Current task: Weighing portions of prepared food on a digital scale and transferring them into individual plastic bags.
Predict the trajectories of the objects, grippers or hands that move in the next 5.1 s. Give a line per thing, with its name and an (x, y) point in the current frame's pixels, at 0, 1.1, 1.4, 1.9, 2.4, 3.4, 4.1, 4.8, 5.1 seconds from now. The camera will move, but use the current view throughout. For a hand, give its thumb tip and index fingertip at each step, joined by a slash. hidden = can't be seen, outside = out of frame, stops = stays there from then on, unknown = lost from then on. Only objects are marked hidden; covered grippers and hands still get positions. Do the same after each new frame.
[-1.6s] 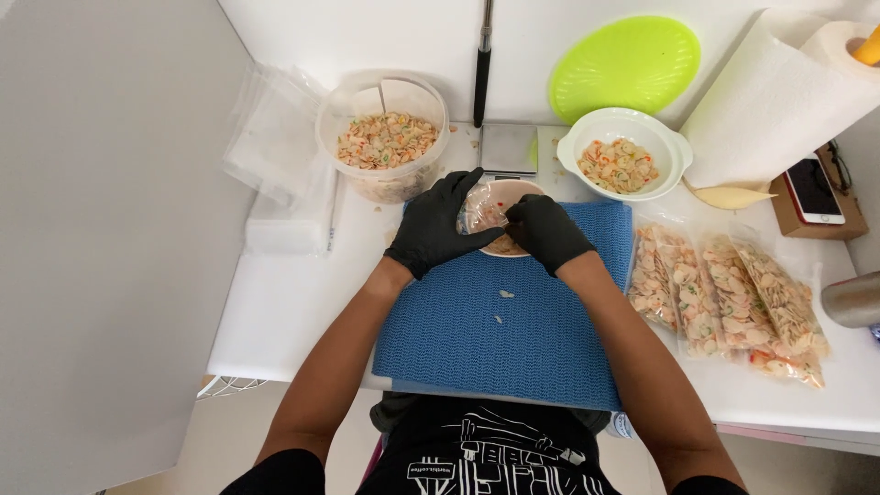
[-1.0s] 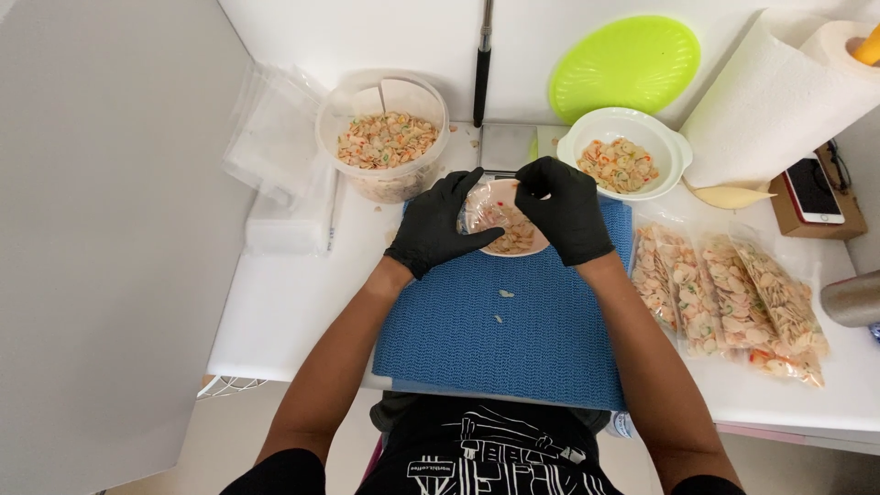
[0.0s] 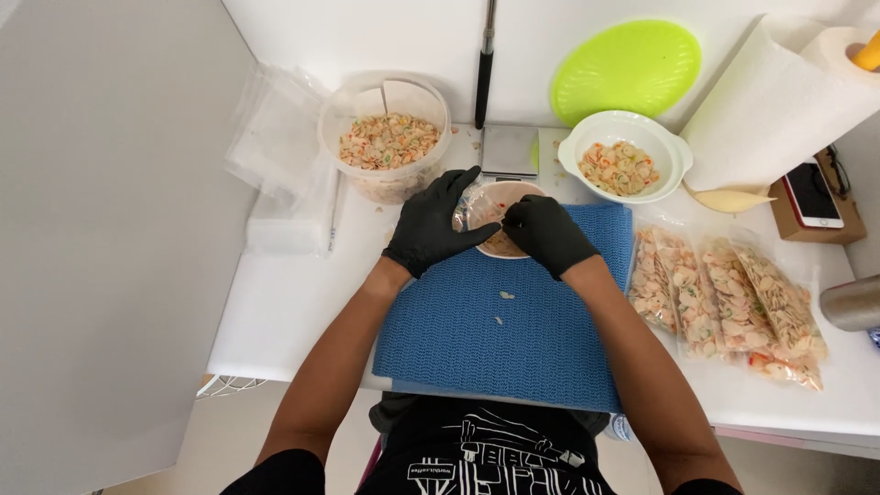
right hand: (500, 226)/(503, 221) (510, 216)/(510, 210) (505, 190)/(503, 182) (503, 228)/(505, 222) (520, 201)/(516, 196) (498, 195)/(500, 185) (510, 213)/(515, 209) (503, 225)/(508, 209) (504, 228)/(505, 220)

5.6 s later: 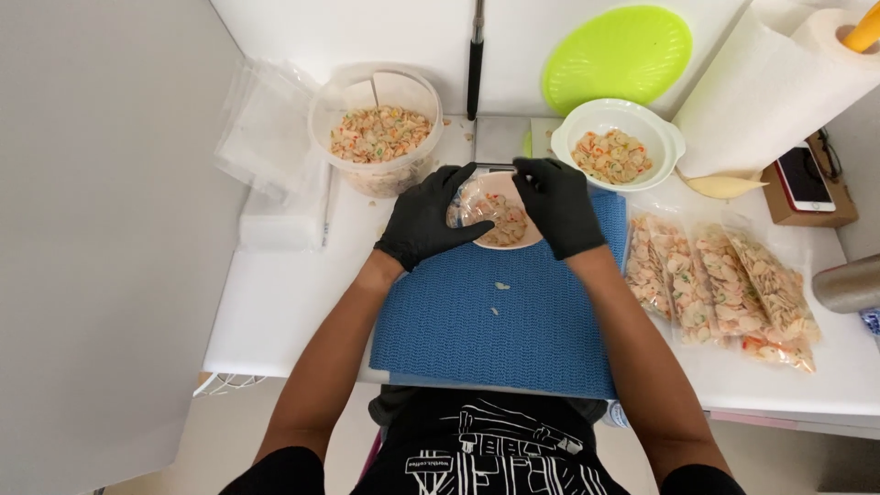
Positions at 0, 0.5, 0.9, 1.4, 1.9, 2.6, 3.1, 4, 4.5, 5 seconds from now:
left hand: (492, 227)/(476, 160) (491, 227)/(477, 161) (492, 228)/(477, 160) (491, 226)/(476, 160) (492, 227)/(478, 160) (472, 199)/(464, 147) (487, 227)/(477, 162) (488, 228)/(476, 159) (489, 228)/(477, 161) (471, 220)/(477, 159)
right hand: (514, 174)/(515, 166) (503, 215)/(501, 208) (508, 201)/(510, 190) (512, 188)/(515, 181) (501, 222)/(500, 211) (499, 222)/(498, 209) (507, 211)/(505, 208) (500, 211)/(496, 206) (514, 179)/(514, 171) (493, 217)/(497, 205)

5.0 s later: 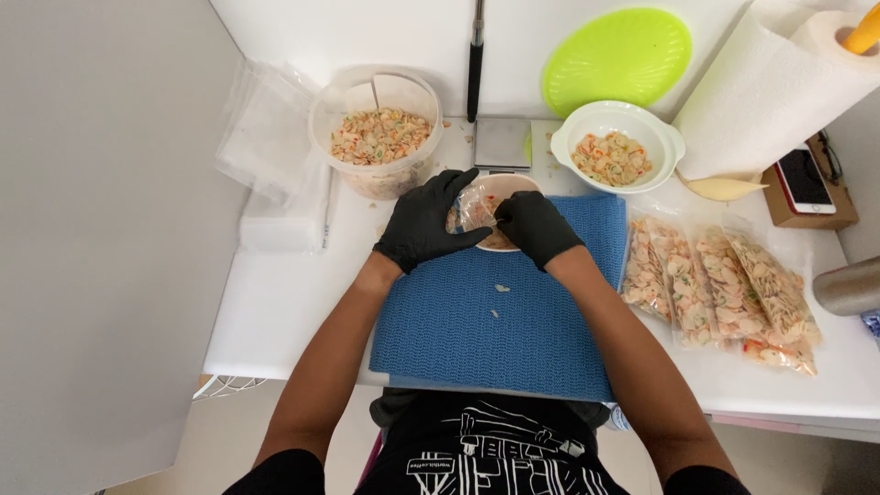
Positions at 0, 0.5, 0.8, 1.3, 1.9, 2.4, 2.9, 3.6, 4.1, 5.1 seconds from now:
left hand: (472, 224)/(477, 164) (491, 239)/(480, 169) (490, 235)/(479, 168) stops
right hand: (493, 221)/(497, 208) (505, 181)/(503, 175) (495, 226)/(498, 216) (491, 183)/(493, 174) (502, 211)/(505, 205) (499, 220)/(501, 206) (503, 184)/(511, 177) (501, 204)/(501, 195) (504, 214)/(506, 206) (493, 224)/(492, 218)

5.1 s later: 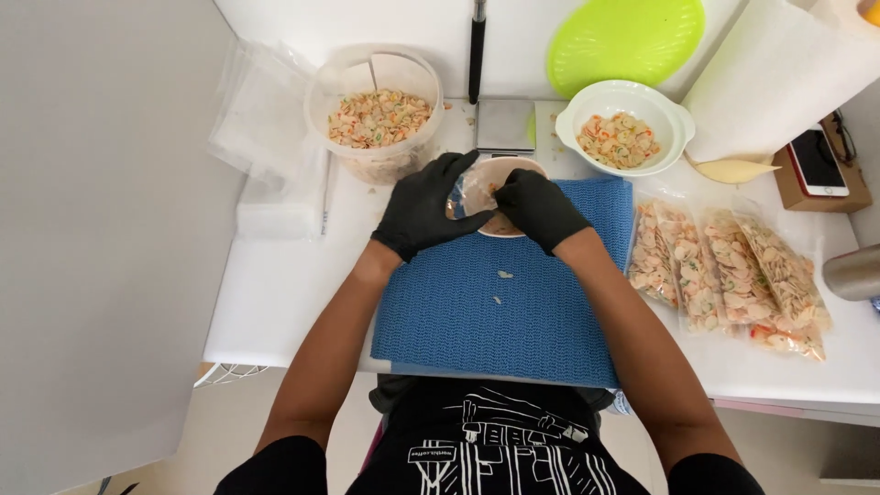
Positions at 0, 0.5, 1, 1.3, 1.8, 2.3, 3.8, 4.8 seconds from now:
right hand: (496, 208)/(495, 202) (505, 173)/(505, 166) (499, 207)/(498, 199) (506, 182)/(506, 176) (505, 180)/(507, 172) (497, 174)/(511, 173) (500, 206)/(498, 199) (507, 183)/(509, 175)

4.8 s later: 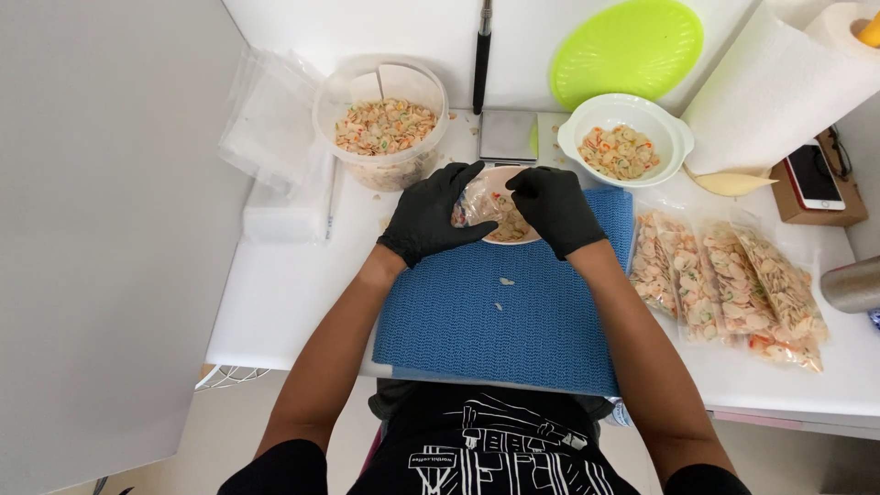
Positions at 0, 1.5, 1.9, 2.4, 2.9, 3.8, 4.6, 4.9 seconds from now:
right hand: (509, 193)/(512, 185) (504, 215)/(501, 204) (509, 181)/(511, 177) (512, 181)/(513, 173) (507, 200)/(508, 194) (493, 225)/(495, 207) (487, 186)/(492, 183) (497, 214)/(500, 202)

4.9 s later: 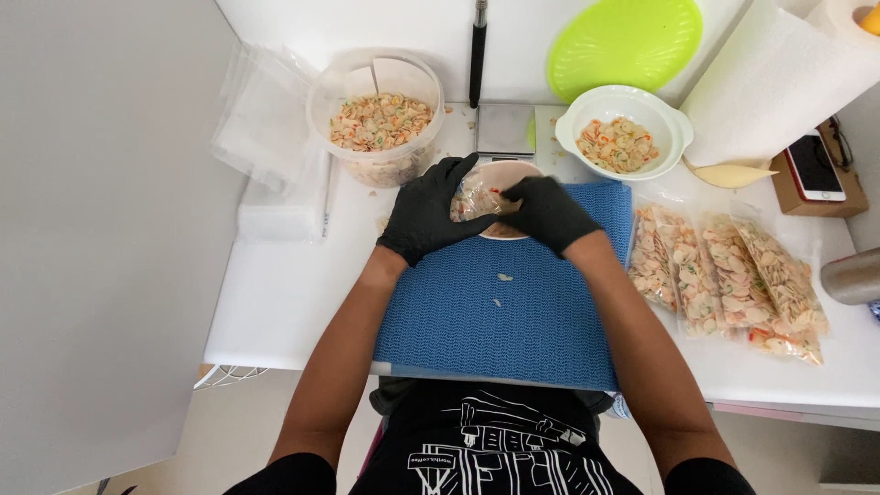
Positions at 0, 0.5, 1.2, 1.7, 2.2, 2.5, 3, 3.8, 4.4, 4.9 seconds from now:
clear plastic bag of dried food slices: (472, 197) (473, 195) (472, 194) (472, 194) (472, 194) (472, 195) (472, 196) (439, 172) (470, 196) (469, 195)
left hand: (495, 222)/(477, 150) (495, 220)/(476, 149) (496, 223)/(477, 148) (497, 223)/(477, 151) (496, 222)/(477, 150) (495, 222)/(477, 150) (496, 224)/(478, 150) (469, 179)/(436, 122) (491, 217)/(473, 149) (492, 220)/(472, 151)
right hand: (495, 209)/(498, 197) (502, 169)/(506, 159) (510, 183)/(511, 172) (487, 178)/(488, 172) (502, 206)/(501, 197) (500, 184)/(497, 179) (508, 210)/(501, 192) (501, 213)/(498, 202) (502, 187)/(497, 177) (494, 213)/(491, 200)

